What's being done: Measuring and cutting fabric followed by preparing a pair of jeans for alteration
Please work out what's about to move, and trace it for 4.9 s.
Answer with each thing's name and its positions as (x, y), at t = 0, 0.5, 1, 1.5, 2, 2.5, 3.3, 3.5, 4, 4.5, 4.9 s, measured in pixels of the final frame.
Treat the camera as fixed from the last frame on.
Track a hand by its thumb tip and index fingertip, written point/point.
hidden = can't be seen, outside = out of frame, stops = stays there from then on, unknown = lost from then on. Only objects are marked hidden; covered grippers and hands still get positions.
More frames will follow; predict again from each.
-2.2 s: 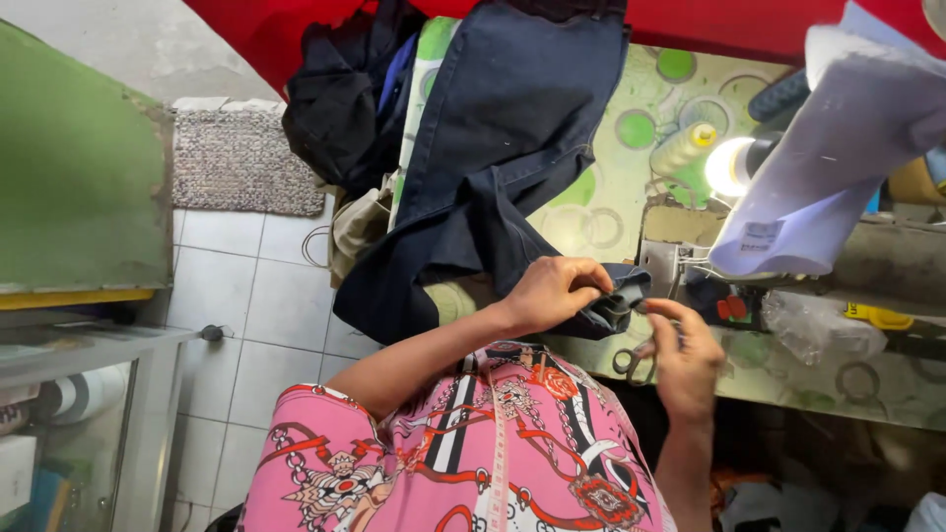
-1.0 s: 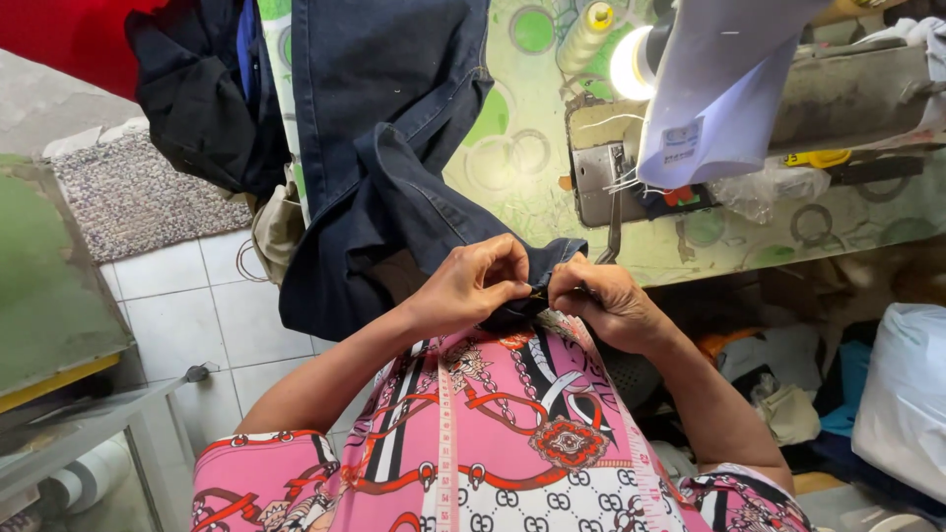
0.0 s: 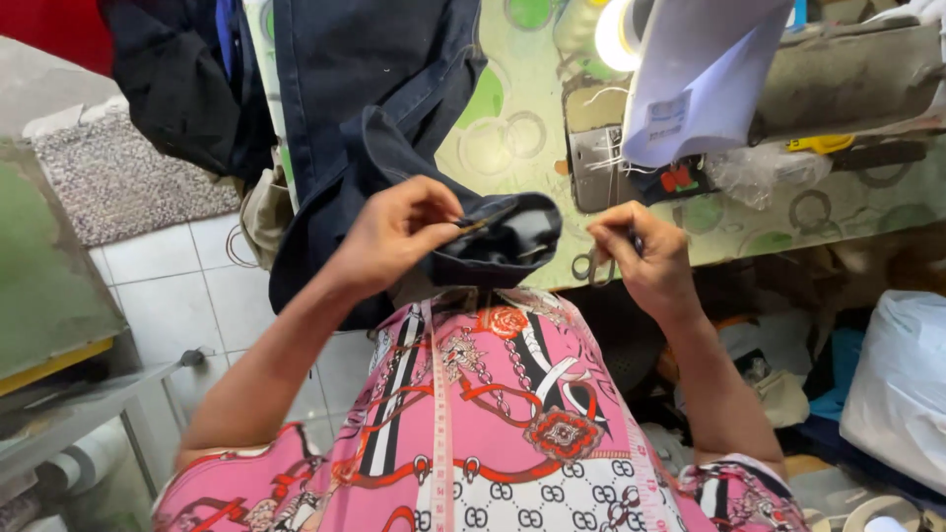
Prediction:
blue utility knife: (633, 239) (539, 235) (545, 222) (541, 227) (544, 230) (546, 231) (564, 228) (577, 227) (559, 230) stops
left hand: (451, 234)/(453, 216) (496, 228)/(494, 204) (485, 213)/(478, 192) (487, 216)/(483, 200) (482, 202)/(483, 204) (506, 222)/(506, 208) (514, 223)/(512, 221) (523, 216)/(522, 215) (534, 217)/(532, 217) (535, 216)/(533, 214) (533, 208)/(533, 206)
right hand: (597, 234)/(596, 242) (505, 236)/(511, 231) (511, 212)/(523, 209) (505, 221)/(517, 214) (509, 224)/(519, 216) (514, 232)/(520, 222) (529, 236)/(534, 225) (549, 222)/(561, 208) (548, 233)/(553, 232) (552, 231)/(558, 231) (552, 227)/(560, 227)

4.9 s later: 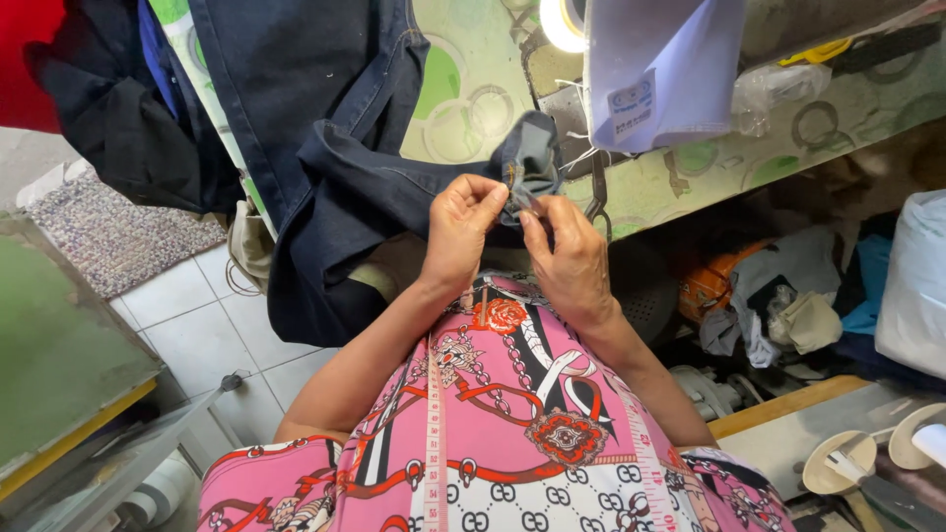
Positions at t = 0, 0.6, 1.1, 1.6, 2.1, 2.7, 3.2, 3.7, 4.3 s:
blue utility knife: (532, 207) (522, 212) (547, 192) (525, 204) (525, 198) (516, 200) (516, 204) (555, 215) (535, 205)
left hand: (506, 190)/(506, 187) (499, 196)/(491, 203) (499, 189)/(499, 190) (509, 189)/(508, 190) (509, 187)/(508, 189) (503, 189)/(503, 194) (507, 194)/(506, 201) (502, 197)/(502, 200) (502, 205)/(498, 205)
right hand: (525, 212)/(534, 209) (514, 204)/(521, 201) (527, 197)/(538, 188) (522, 209)/(524, 210) (524, 202)/(526, 203) (515, 206)/(522, 210) (517, 210)/(526, 216) (526, 206)/(533, 199) (514, 206)/(527, 201)

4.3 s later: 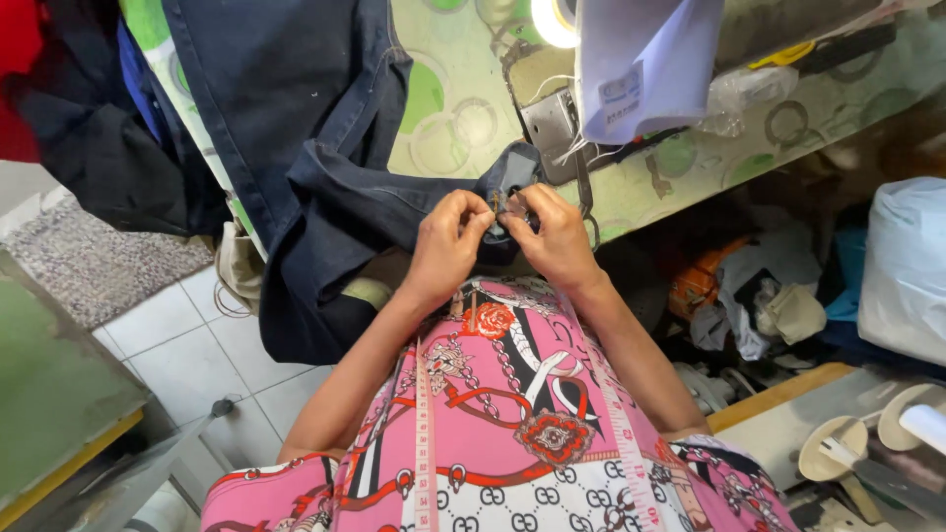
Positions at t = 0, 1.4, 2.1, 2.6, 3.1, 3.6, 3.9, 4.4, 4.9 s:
dark blue jeans: (316, 163) (325, 170) (321, 181) (300, 184) (314, 185) (324, 176) (323, 182) (327, 164) (318, 164)
blue utility knife: (523, 216) (635, 178) stops
left hand: (491, 216)/(487, 217) (478, 228)/(484, 207) (466, 256)/(477, 251) (473, 249)/(474, 255) (475, 249)/(478, 246) (494, 256)/(486, 253) (491, 254)/(486, 265) (476, 263)/(481, 220) (451, 213)/(430, 183)
right hand: (503, 217)/(515, 212) (531, 221)/(526, 201) (504, 238)/(502, 229) (486, 244)/(481, 244) (503, 249)/(500, 239) (617, 476)/(635, 484) (622, 516)/(636, 526) (681, 428)/(683, 444) (902, 368)/(871, 396)

